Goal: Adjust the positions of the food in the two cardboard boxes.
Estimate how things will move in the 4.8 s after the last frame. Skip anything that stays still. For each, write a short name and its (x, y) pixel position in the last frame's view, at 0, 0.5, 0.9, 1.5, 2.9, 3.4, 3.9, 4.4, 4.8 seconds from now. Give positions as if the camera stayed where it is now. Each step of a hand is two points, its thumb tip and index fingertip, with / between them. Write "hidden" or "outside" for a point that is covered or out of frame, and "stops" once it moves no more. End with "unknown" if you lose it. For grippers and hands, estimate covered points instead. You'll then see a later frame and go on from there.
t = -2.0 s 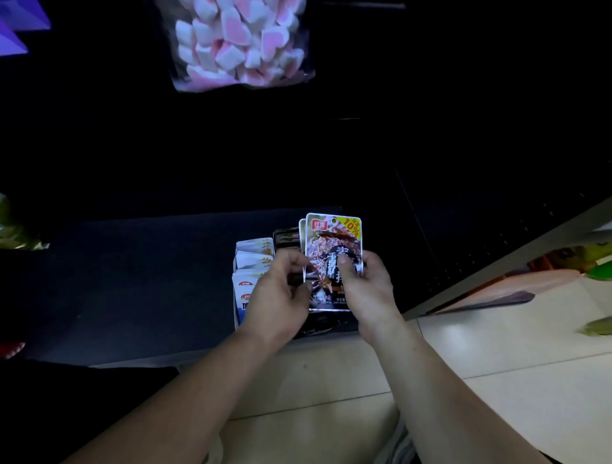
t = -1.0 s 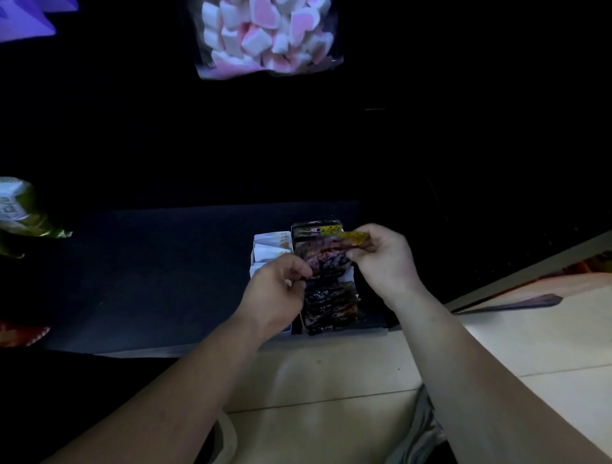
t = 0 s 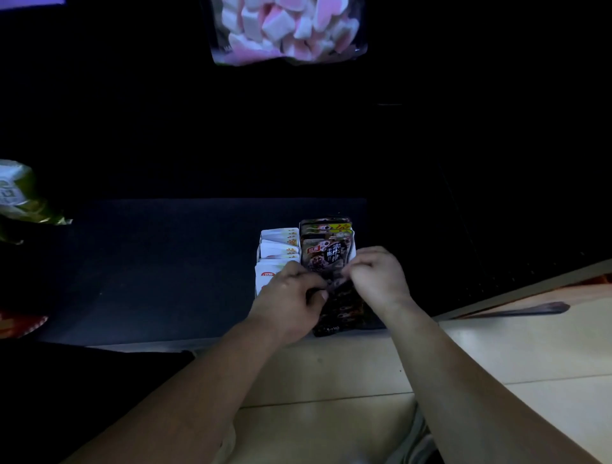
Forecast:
dark snack packet: hidden (328, 282) (341, 268) (356, 268) (324, 238) (324, 248) (327, 252) hidden hidden
left hand: (321, 292)/(328, 283) (318, 292)/(323, 289) (314, 282)/(324, 257) (319, 313)/(343, 283) (317, 294)/(325, 270) (310, 293)/(320, 280) (314, 297)/(324, 279) (325, 302)/(332, 274) (337, 328)/(344, 282)
right hand: (355, 268)/(344, 263) (340, 263)/(339, 263) (365, 252)/(355, 248) (362, 277)/(357, 271) (328, 249)/(328, 228) (338, 254)/(339, 254) (346, 253)/(359, 270) (381, 248)/(386, 233) (376, 256)/(380, 250)

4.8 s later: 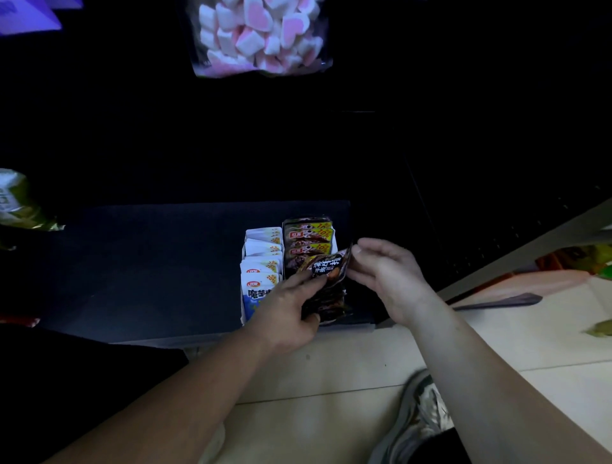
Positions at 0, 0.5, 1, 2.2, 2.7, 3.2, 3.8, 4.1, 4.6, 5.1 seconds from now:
dark snack packet: (327, 269) (325, 260) (291, 213) (306, 246) (311, 250) (316, 257) hidden hidden hidden hidden
left hand: (317, 318)/(324, 276) (302, 269)/(300, 253) (264, 220)/(257, 188) (294, 290)/(305, 262) (277, 262)/(288, 242) (295, 272)/(310, 246) (292, 258)/(305, 240) (287, 255)/(299, 242) (292, 264)/(303, 252) (285, 265)/(301, 255)
right hand: (351, 250)/(356, 245) (345, 265)/(345, 256) (342, 263)/(336, 229) (318, 243)/(317, 249) (322, 239)/(319, 246) (343, 238)/(332, 229) (330, 242)/(320, 242) (330, 233)/(325, 219) (334, 232)/(324, 222) (327, 228)/(325, 228)

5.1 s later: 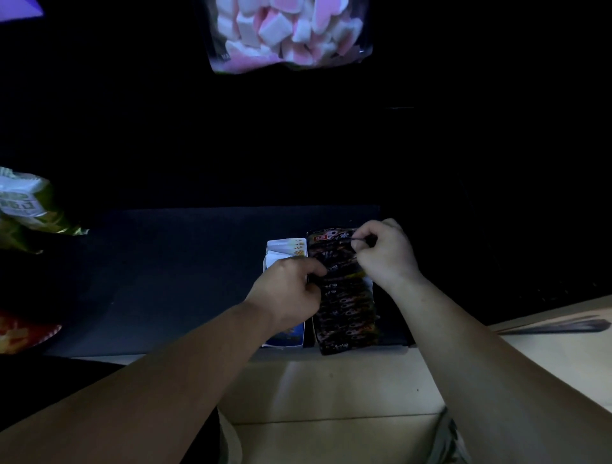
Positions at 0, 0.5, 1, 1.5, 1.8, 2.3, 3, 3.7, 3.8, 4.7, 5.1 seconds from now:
dark snack packet: (337, 245) (344, 244) (343, 249) (316, 215) (346, 208) (373, 206) (339, 231) (337, 258) hidden hidden hidden
dark snack packet: hidden hidden hidden hidden hidden hidden hidden hidden (333, 243) (341, 231) (380, 250)
left hand: (310, 283)/(328, 272) (306, 251)/(319, 234) (316, 269)/(328, 267) (292, 226)/(293, 237) (308, 252)/(311, 241) (318, 284)/(328, 244) (306, 269)/(305, 233) (318, 279)/(332, 263) (321, 285)/(336, 272) (317, 246)/(306, 213) (348, 239)/(356, 231)
right hand: (357, 240)/(354, 240) (373, 234)/(370, 234) (365, 234)/(367, 238) (354, 236)/(370, 234) (381, 222)/(385, 236) (419, 200)/(415, 203) (370, 205)/(360, 205) (356, 254)/(344, 247) (363, 242)/(356, 228) (372, 206)/(364, 204) (401, 200)/(423, 178)

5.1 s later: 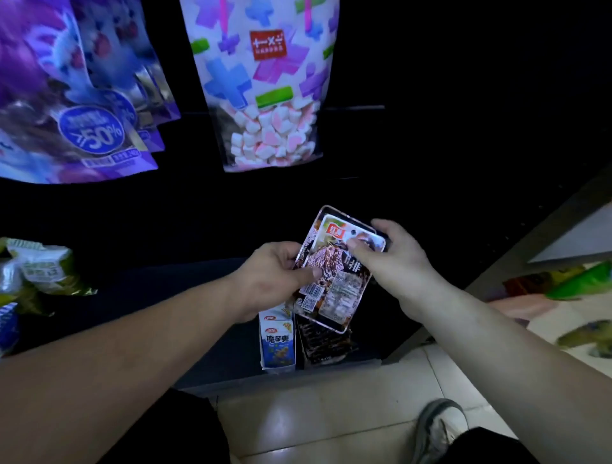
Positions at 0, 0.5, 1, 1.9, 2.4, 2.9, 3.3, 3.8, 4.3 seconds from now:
dark snack packet: (339, 274) (362, 247) (313, 262) (320, 285) (321, 266) (318, 263) (310, 248) (314, 270) (308, 262)
dark snack packet: (323, 218) (307, 243) (282, 255) hidden hidden hidden hidden hidden hidden
left hand: (320, 269)/(324, 263) (293, 260)/(305, 246) (291, 228)/(310, 243) (304, 256)/(318, 235) (311, 231)/(317, 222) (294, 292)/(301, 271) (307, 304)/(307, 280) (306, 306)/(304, 282) (294, 305)/(300, 292)
right hand: (347, 243)/(360, 228) (364, 246)/(373, 241) (305, 299)/(314, 284) (329, 260)/(333, 243) (329, 253)/(331, 229) (327, 249)/(326, 241) (322, 237)/(322, 227) (329, 257)/(322, 256) (332, 272)/(326, 264)

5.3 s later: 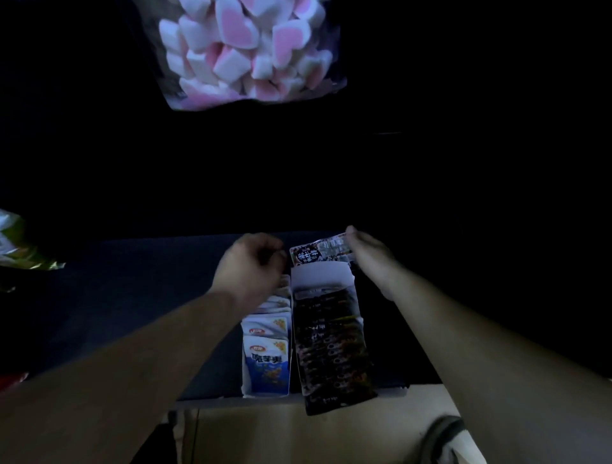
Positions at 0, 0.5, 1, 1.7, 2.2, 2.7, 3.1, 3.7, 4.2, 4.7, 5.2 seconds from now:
dark snack packet: (320, 252) (322, 250) (329, 242) (336, 260) (322, 235) (335, 256) (330, 234) (319, 283) hidden hidden hidden
dark snack packet: hidden hidden hidden hidden hidden hidden hidden hidden hidden (323, 382) (316, 410)
left hand: (280, 254)/(285, 247) (305, 264)/(300, 238) (302, 241)/(307, 227) (299, 234)/(298, 224) (297, 214)/(294, 219) (312, 246)/(304, 227) (303, 237)/(295, 204) (288, 300)/(290, 281) (329, 423)/(319, 332) (309, 353)/(291, 291) (276, 387)/(278, 350)

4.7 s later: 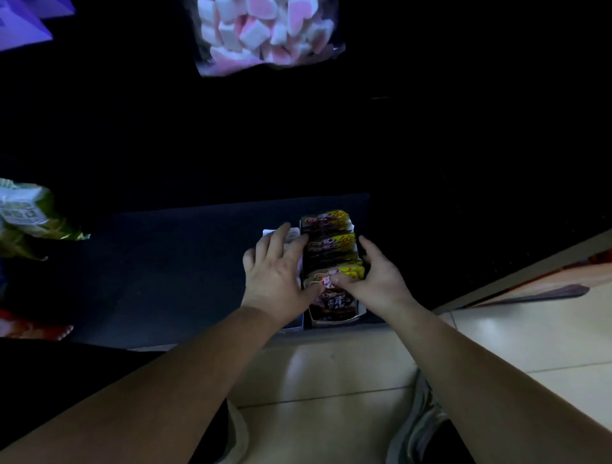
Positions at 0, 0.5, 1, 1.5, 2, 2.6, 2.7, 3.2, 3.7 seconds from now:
dark snack packet: (335, 295) (331, 308) (331, 308) (331, 308) (331, 308) (336, 301) (336, 297) (337, 294) (336, 291)
left hand: (319, 287)/(301, 239) (295, 311)/(294, 284) (323, 290)/(317, 276) (318, 274)/(307, 269) (306, 253)/(301, 250) (322, 296)/(316, 282) (317, 282)/(315, 278) (315, 273)/(308, 262) (317, 269)/(321, 234)
right hand: (331, 273)/(365, 232) (328, 299)/(331, 273) (329, 248)/(340, 250) (355, 251)/(349, 257) (344, 237)/(363, 229) (341, 283)/(352, 288) (340, 276)/(352, 281) (340, 273)/(363, 255) (343, 260)/(346, 227)

